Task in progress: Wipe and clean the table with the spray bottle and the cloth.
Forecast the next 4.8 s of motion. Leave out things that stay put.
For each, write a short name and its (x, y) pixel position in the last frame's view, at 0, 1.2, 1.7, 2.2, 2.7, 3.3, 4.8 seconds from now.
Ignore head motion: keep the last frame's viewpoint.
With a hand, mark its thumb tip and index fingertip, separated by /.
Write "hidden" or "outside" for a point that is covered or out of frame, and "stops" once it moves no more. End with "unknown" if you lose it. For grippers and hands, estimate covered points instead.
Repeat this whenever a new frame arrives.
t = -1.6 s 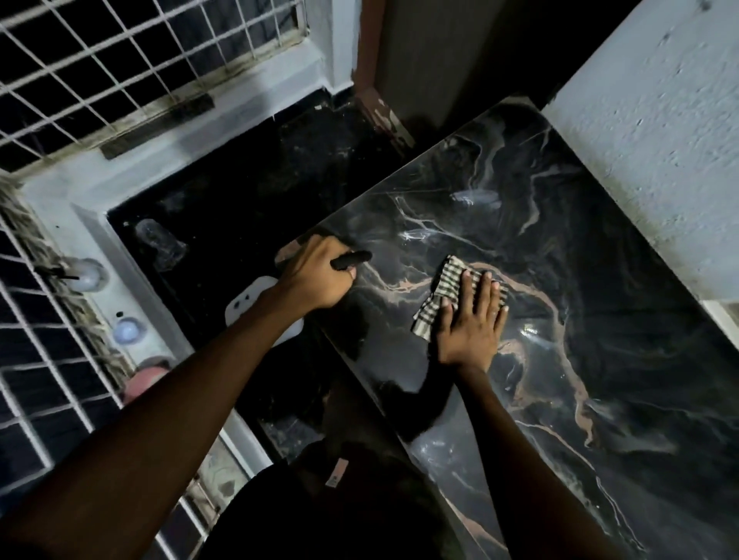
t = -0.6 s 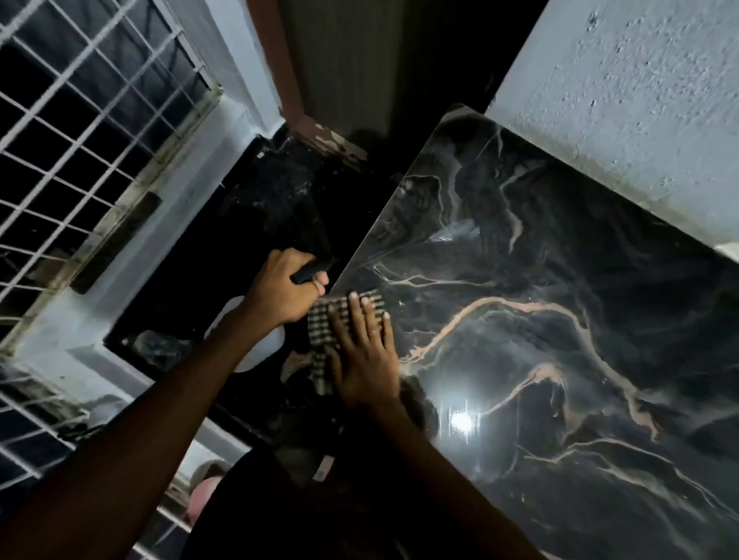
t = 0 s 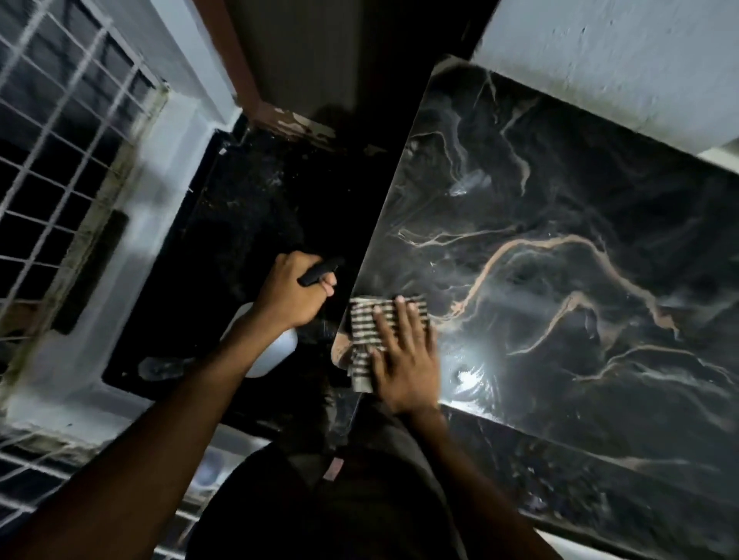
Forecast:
white spray bottle with black trigger: (275, 323) (311, 210) (351, 155) (384, 109) (366, 56) (377, 49) (412, 113)
checkered cloth: (383, 335) (447, 269) (452, 274) (458, 270) (453, 110) (472, 99) (409, 275)
left hand: (320, 286)/(329, 287) (373, 207)/(368, 216) (409, 169)/(396, 171) (431, 143)/(424, 141) (405, 75)/(409, 76) (420, 66)/(423, 66) (451, 141)/(453, 144)
right hand: (376, 349)/(386, 309) (438, 278)/(470, 261) (442, 282)/(477, 268) (442, 271)/(483, 270) (423, 104)/(463, 100) (452, 91)/(487, 89) (395, 266)/(433, 270)

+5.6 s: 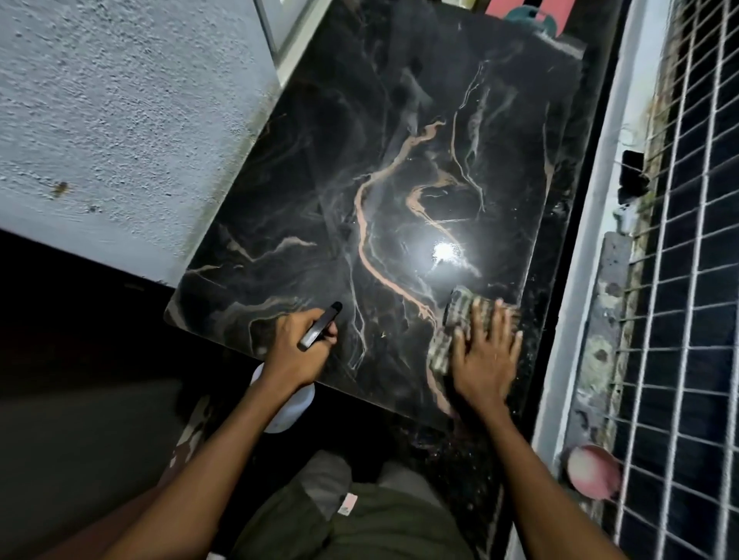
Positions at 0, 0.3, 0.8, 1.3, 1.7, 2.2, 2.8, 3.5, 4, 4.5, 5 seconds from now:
white spray bottle with black trigger: (293, 379) (315, 372) (328, 345) (323, 332) (350, 328) (355, 294) (304, 291) (257, 273) (248, 279) (285, 265) (301, 371)
checkered cloth: (468, 326) (402, 334) (443, 258) (468, 312) (395, 324) (433, 217) (457, 219) (322, 246) (339, 186) (440, 212) (364, 345)
left hand: (321, 340)/(332, 340) (346, 336)/(357, 338) (359, 311)/(370, 311) (349, 298)/(361, 298) (377, 296)/(386, 294) (382, 262)/(391, 260) (338, 250)/(339, 262) (288, 238)/(296, 241) (282, 243)/(291, 243) (315, 229)/(324, 228) (308, 314)/(319, 312)
right hand: (458, 332)/(480, 307) (391, 347)/(401, 310) (423, 260)/(447, 237) (458, 326)/(462, 293) (385, 340)/(382, 303) (418, 223)/(438, 199) (446, 226)/(459, 199) (313, 260)/(310, 225) (322, 197)/(338, 168) (423, 219)/(447, 197) (368, 362)/(348, 329)

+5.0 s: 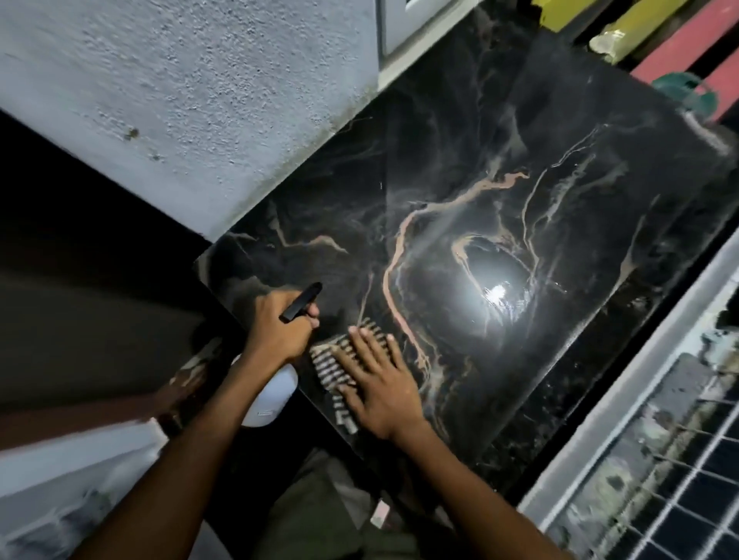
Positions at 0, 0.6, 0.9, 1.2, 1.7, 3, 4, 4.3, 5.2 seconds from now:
white spray bottle with black trigger: (274, 369) (337, 376) (374, 350) (433, 349) (495, 339) (542, 257) (560, 353) (572, 359) (618, 298)
checkered cloth: (349, 367) (412, 356) (563, 291) (491, 277) (606, 208) (530, 188) (530, 308) (594, 274) (594, 239)
left hand: (304, 319)/(314, 321) (372, 335)/(382, 339) (407, 308)/(420, 311) (451, 306)/(461, 306) (504, 286)/(519, 288) (528, 208)/(531, 212) (520, 305)/(535, 299) (543, 303)/(542, 298) (618, 241)/(616, 246)
right hand: (346, 385)/(341, 345) (402, 374)/(408, 334) (546, 296)/(570, 272) (479, 293)/(483, 257) (595, 218)/(606, 191) (528, 203)/(512, 173) (541, 322)/(504, 308) (612, 286)/(579, 269) (604, 281)/(570, 248)

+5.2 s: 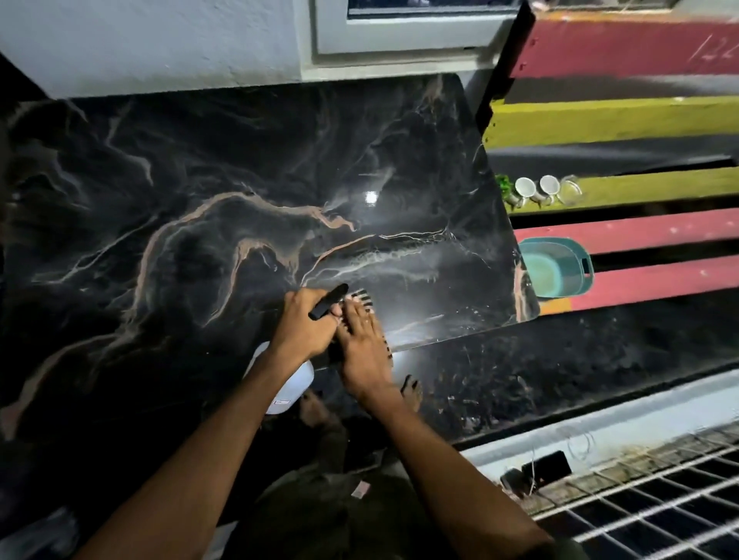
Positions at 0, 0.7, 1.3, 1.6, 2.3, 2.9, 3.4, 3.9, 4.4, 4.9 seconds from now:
white spray bottle with black trigger: (290, 360) (400, 345) (477, 329) (500, 306) (578, 256) (588, 241) (555, 244) (553, 252) (550, 257) (551, 258)
checkered cloth: (359, 314) (525, 304) (528, 290) (557, 300) (587, 297) (589, 274) (549, 278) (545, 269) stops
left hand: (329, 316)/(333, 321) (428, 307)/(442, 310) (499, 290)/(508, 293) (521, 270)/(532, 275) (595, 231)/(601, 232) (586, 225)/(584, 220) (556, 228)/(553, 227) (555, 243)/(548, 235) (558, 251)/(542, 243) (558, 259)/(544, 244)
right hand: (344, 354)/(331, 307) (536, 340)/(541, 308) (553, 313)/(545, 290) (582, 296)/(571, 294) (605, 278)/(582, 285) (607, 262)/(603, 261) (553, 252)/(542, 262) (550, 263)/(563, 263) (560, 266)/(566, 269) (555, 272)/(551, 265)

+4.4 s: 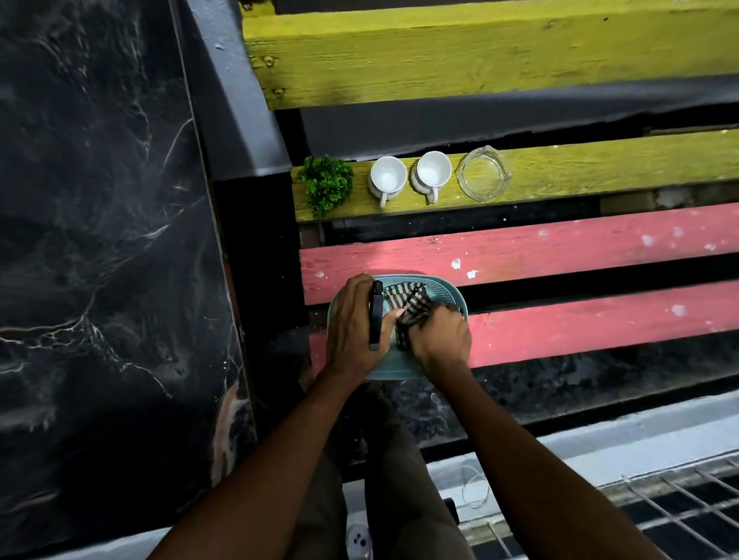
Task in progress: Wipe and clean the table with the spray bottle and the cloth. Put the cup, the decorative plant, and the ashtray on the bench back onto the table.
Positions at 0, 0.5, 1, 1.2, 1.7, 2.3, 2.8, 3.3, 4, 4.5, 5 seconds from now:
left hand: (395, 308)/(375, 290) (394, 322)/(375, 294) (380, 347)/(369, 298) (381, 348)/(369, 298) (345, 363)/(347, 306) (204, 456)/(202, 377) outside outside outside (311, 251)/(318, 195) (376, 216)/(374, 214)
right hand: (418, 319)/(432, 320) (408, 327)/(411, 312) (411, 320)/(438, 291) (415, 335)/(435, 311) (404, 354)/(413, 304) (255, 439)/(265, 357) outside outside outside/(35, 343) (369, 222)/(382, 185) (432, 199)/(437, 202)

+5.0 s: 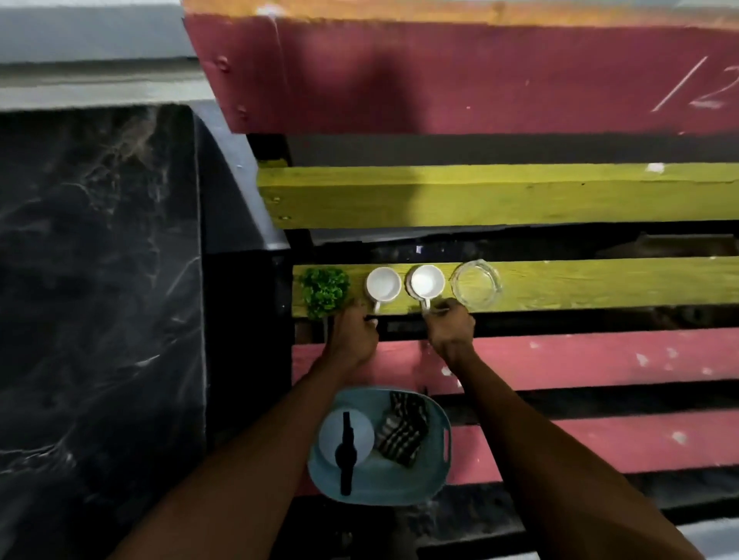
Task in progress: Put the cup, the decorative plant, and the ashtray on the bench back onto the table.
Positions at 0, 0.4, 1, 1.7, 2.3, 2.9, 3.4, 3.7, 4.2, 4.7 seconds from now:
white cup: (383, 284) (384, 286) (377, 278) outside outside outside outside outside outside outside
white cup: (426, 282) (427, 283) (430, 279) outside outside outside outside outside stops
left hand: (369, 327)/(367, 323) (383, 312)/(385, 315) (380, 311)/(383, 318) outside outside outside outside outside outside outside
right hand: (424, 313)/(430, 314) (419, 302)/(416, 313) (417, 312)/(409, 330) outside outside outside outside outside outside outside

